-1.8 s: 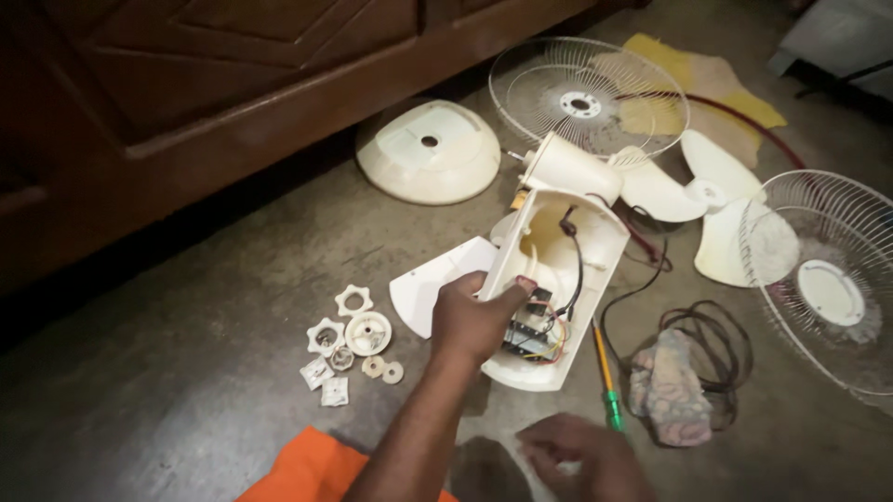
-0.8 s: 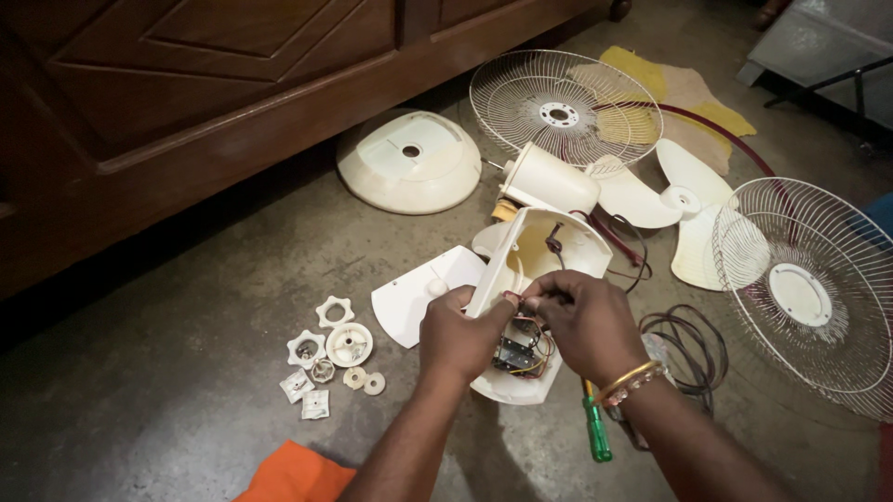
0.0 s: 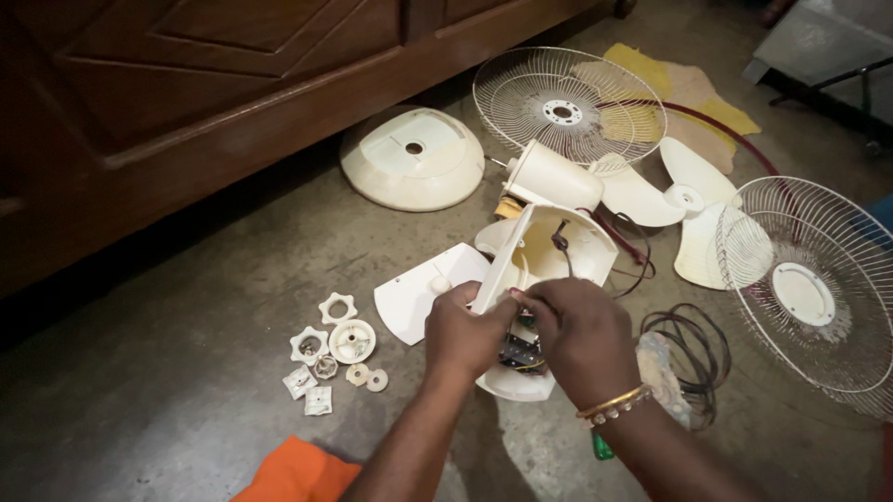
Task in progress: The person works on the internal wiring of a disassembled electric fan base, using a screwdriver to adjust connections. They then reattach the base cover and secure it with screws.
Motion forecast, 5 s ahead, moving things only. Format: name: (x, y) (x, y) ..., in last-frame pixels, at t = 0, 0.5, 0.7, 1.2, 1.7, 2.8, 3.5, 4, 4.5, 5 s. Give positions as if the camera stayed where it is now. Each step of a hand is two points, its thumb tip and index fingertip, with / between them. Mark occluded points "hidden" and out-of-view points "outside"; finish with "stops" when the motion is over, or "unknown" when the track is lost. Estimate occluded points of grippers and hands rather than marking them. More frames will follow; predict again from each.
right hand: (528, 302)/(537, 298) (527, 307)/(534, 296) (533, 308)/(537, 304) (534, 311)/(542, 308) (541, 314)/(541, 307) (540, 317)/(538, 305) (536, 311)/(541, 305) (531, 309)/(539, 304) stops

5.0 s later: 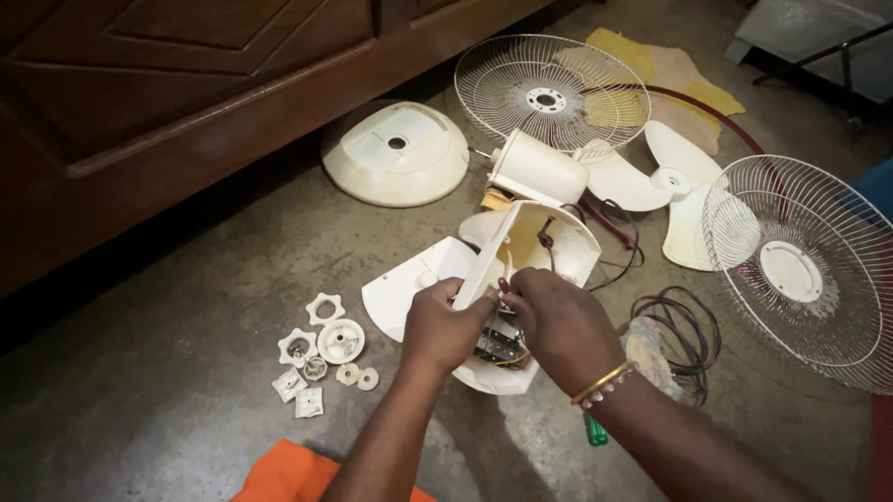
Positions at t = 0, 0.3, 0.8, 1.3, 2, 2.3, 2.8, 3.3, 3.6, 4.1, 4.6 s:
left hand: (495, 295)/(486, 298) (493, 296)/(487, 295) (492, 291)/(487, 294) (479, 266)/(480, 285) (478, 262)/(477, 271) stops
right hand: (507, 300)/(519, 294) (506, 295)/(515, 291) (503, 297)/(517, 297) (485, 388)/(506, 371) (313, 423)/(320, 415) (314, 418)/(319, 411) stops

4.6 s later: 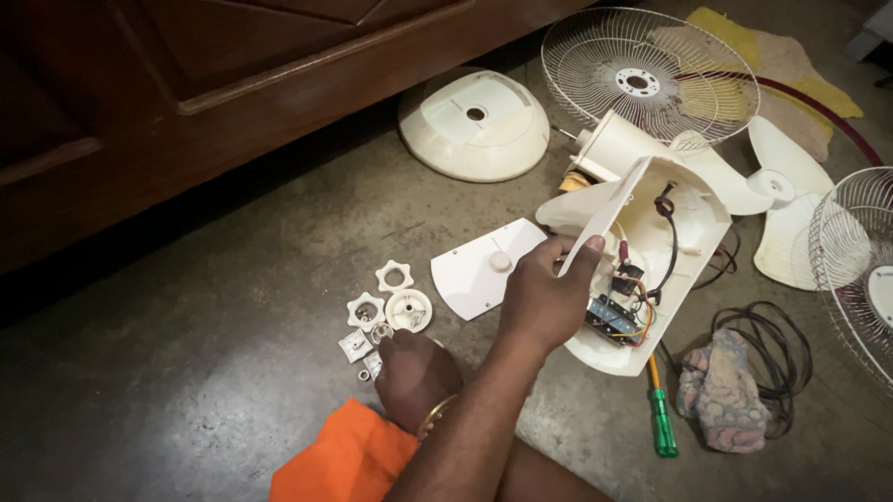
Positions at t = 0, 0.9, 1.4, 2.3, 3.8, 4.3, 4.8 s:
white fan body with motor and wiring: (647, 264) (635, 269) (643, 247) (630, 258) (633, 244) stops
left hand: (599, 242)/(588, 257) (592, 247)/(583, 253) (597, 243)/(588, 257) (593, 261)/(580, 254) (593, 263)/(582, 256) (596, 274)/(588, 261) (596, 274)/(586, 261)
right hand: (390, 377)/(394, 368) (668, 333)/(672, 317) (614, 261)/(628, 254) (651, 257)/(653, 238) (608, 263)/(625, 247) (606, 266)/(624, 259) (610, 272)/(630, 251)

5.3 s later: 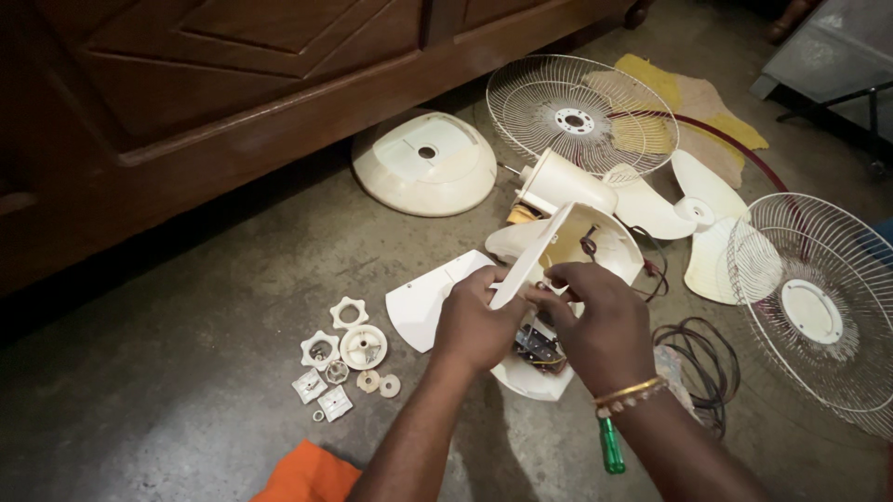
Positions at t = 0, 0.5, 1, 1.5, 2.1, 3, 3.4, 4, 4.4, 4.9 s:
white fan body with motor and wiring: (562, 268) (564, 265) (562, 270) (561, 295) (558, 290) (540, 278) stops
green-handled screwdriver with yellow shaft: (607, 431) (607, 431) (607, 431) (607, 431) (773, 343) (658, 368) (654, 362) (654, 355) (655, 357) (659, 366)
right hand: (540, 296)/(552, 279) (536, 290)/(549, 283) (541, 292)/(549, 282) (609, 375)/(626, 380) (729, 382)/(734, 362) (621, 407)/(622, 383) (616, 398)/(619, 372) (617, 395)/(619, 368) (617, 396)/(621, 369) (622, 411)/(638, 384)

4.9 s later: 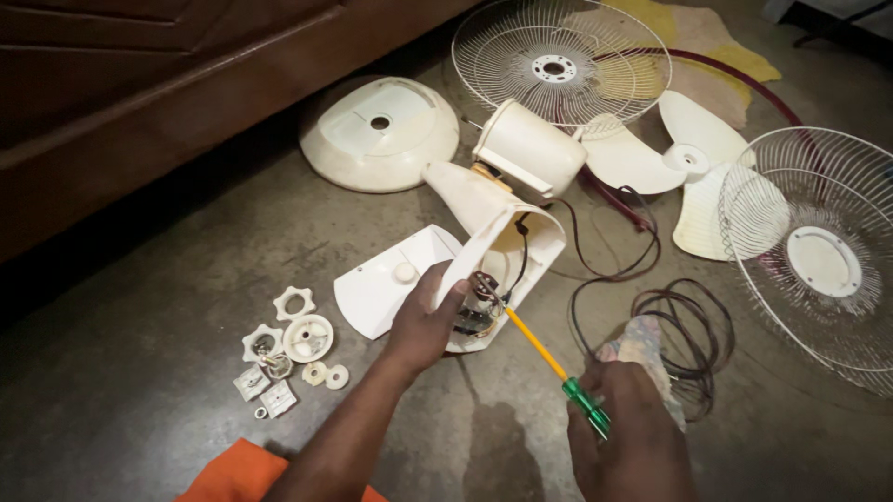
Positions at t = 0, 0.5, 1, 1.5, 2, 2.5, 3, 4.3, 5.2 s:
green-handled screwdriver with yellow shaft: (557, 368) (565, 359) (574, 353) (580, 356) (584, 343) (586, 342) (597, 332) (578, 350) (577, 346)
left hand: (466, 282)/(462, 265) (464, 282)/(459, 262) (462, 306)/(454, 259) (473, 302)/(463, 257) stops
right hand: (573, 404)/(591, 374) (578, 384)/(598, 366) (592, 393)/(587, 358) (596, 391)/(602, 366) (603, 381)/(607, 356) (599, 370)/(615, 356) (613, 357)/(631, 345) (587, 380)/(600, 361) (587, 360)/(594, 367)

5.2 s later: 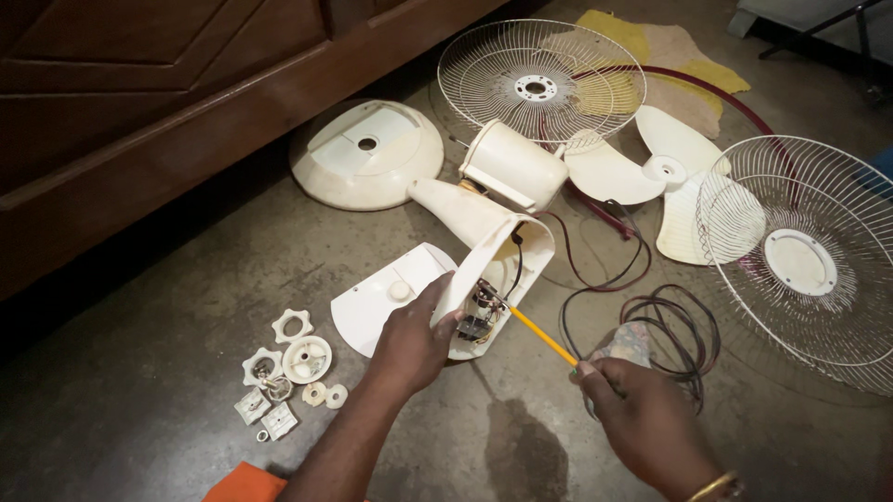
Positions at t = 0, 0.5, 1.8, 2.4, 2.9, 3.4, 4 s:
right hand: (577, 370)/(585, 377) (596, 365)/(599, 366) (583, 383)/(596, 375) (593, 375)/(605, 365) (581, 382)/(591, 374) (601, 370)/(604, 383) (591, 367)/(596, 366)

